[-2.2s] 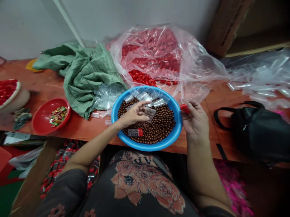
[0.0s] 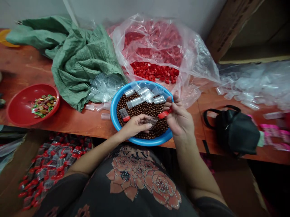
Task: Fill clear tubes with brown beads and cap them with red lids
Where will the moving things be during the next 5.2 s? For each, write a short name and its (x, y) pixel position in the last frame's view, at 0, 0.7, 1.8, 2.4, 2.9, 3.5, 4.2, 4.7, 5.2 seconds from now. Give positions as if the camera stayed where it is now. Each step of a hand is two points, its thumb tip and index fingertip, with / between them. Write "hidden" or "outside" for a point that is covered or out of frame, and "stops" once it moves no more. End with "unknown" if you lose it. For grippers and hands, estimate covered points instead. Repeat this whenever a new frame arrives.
clear plastic tube: (150, 121) (147, 120) (146, 126) (145, 124) (148, 125) (144, 127) (139, 129) stops
red plastic lid: (164, 114) (152, 115) (149, 119) (150, 118) (148, 117) (146, 124) (145, 132) stops
clear plastic tube: hidden hidden hidden hidden hidden hidden (139, 99) (139, 106) (128, 106)
red plastic lid: hidden hidden hidden hidden hidden hidden (191, 94) (171, 97) (161, 95)
left hand: (154, 125)/(155, 120) (150, 124)/(151, 116) (149, 113)/(153, 119) (145, 108)/(152, 108) (148, 109)/(152, 110) (154, 125)/(154, 122) (139, 105)/(138, 101) (141, 111)/(142, 106) (130, 109)/(131, 102)
right hand: (171, 102)/(169, 96) (158, 117)/(155, 112) (143, 131)/(148, 115) (155, 121)/(155, 116) (142, 130)/(147, 112) (166, 118)/(167, 103) (186, 94)/(184, 91) (161, 101)/(159, 97) (155, 98)/(154, 91)

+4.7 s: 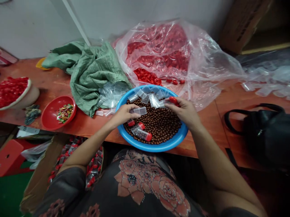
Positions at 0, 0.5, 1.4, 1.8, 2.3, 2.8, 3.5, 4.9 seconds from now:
clear plastic tube: (140, 112) (129, 112) (162, 117) (163, 116) (152, 115) (148, 117) (151, 121) (147, 127)
red plastic lid: (173, 100) (163, 98) (201, 124) (189, 119) (166, 111) (155, 114) (154, 112) (151, 117)
left hand: (142, 116)/(144, 111) (131, 115)/(132, 108) (165, 123)/(165, 118) (164, 121)/(163, 112) (154, 120)/(156, 112) (152, 122)/(157, 115) (150, 111)/(157, 118) (147, 110)/(157, 118)
right hand: (162, 105)/(161, 101) (156, 102)/(155, 95) (201, 122)/(210, 119) (192, 122)/(196, 120) (168, 115)/(170, 108) (161, 120)/(156, 114) (149, 127)/(153, 108) (147, 131)/(148, 115)

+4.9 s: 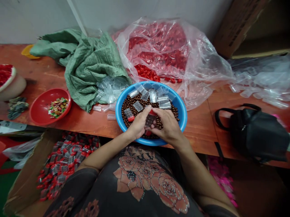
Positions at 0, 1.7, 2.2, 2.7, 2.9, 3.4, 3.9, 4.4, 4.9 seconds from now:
red plastic lid: (153, 112) (148, 122) (148, 122) (148, 122) (148, 122) (148, 122) (148, 122) hidden hidden
clear plastic tube: hidden hidden (148, 112) (155, 111) (154, 110) (151, 113) (148, 115) stops
red plastic lid: hidden hidden hidden hidden (189, 99) (171, 99) (165, 102) (151, 109) (154, 110)
left hand: (150, 105)/(159, 113) (152, 112)/(148, 108) (153, 116)/(150, 112) (160, 114)/(156, 109) (157, 113)/(154, 107) (155, 115)/(156, 107) (150, 117)/(153, 111) stops
right hand: (149, 125)/(152, 109) (173, 110)/(170, 106) unknown

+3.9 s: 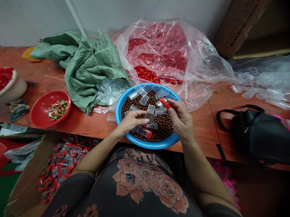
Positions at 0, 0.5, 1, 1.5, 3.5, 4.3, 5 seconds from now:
clear plastic tube: (149, 117) (148, 117) (149, 118) (150, 117) (144, 128) (150, 132) (143, 134)
red plastic lid: (165, 104) (151, 111) (154, 113) (151, 110) (147, 118) (149, 128) (150, 135)
left hand: (151, 121)/(153, 114) (152, 121)/(153, 115) (151, 122)/(154, 116) (153, 121)/(155, 114) (143, 114)/(155, 113) (150, 124)/(154, 118) (161, 115)/(162, 109)
right hand: (167, 110)/(166, 100) (155, 117)/(155, 108) (161, 114)/(155, 111) (158, 118)/(154, 109) (147, 133)/(149, 129) (147, 140)/(147, 124) (180, 99)/(179, 101)

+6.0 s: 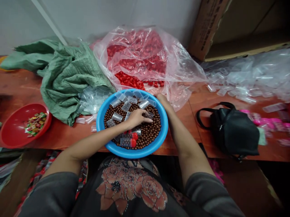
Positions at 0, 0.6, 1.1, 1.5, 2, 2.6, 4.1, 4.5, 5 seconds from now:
clear plastic tube: (149, 116) (140, 119) (149, 117) (149, 117) (134, 125) (127, 129) (127, 134) stops
red plastic lid: hidden (171, 93) (180, 119) (175, 123) (142, 121) (132, 126) (131, 130) stops
left hand: (153, 121)/(150, 118) (138, 124)/(143, 121) (149, 119)/(150, 118) (146, 120)/(146, 115) (135, 130)/(137, 122) (129, 134)/(131, 126) (129, 136)/(134, 123) (129, 139)/(133, 123) (129, 137)/(132, 121)
right hand: (151, 99)/(151, 100) (171, 93)/(174, 87) (181, 121)/(187, 108) (176, 122)/(179, 113) (146, 119)/(152, 120) (140, 130)/(131, 127) (140, 136)/(131, 131) stops

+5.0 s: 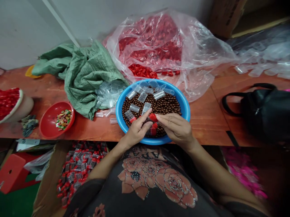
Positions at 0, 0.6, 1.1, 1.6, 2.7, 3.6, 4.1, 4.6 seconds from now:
clear plastic tube: (149, 121) (149, 123) (150, 124) (148, 123) (151, 127) (149, 126) (151, 127) (152, 127)
left hand: (151, 123)/(153, 108) (151, 126)/(154, 110) (155, 127)/(155, 109) (152, 126)/(152, 108) (152, 114)/(164, 123) (151, 111)/(159, 122) (151, 111)/(160, 119) (149, 112)/(161, 117)
right hand: (162, 123)/(156, 117) (161, 125)/(155, 119) (159, 123)/(155, 117) (160, 124)/(155, 119) (160, 121)/(156, 116) (153, 130)/(152, 117) (157, 120)/(159, 106) (150, 133)/(150, 113)

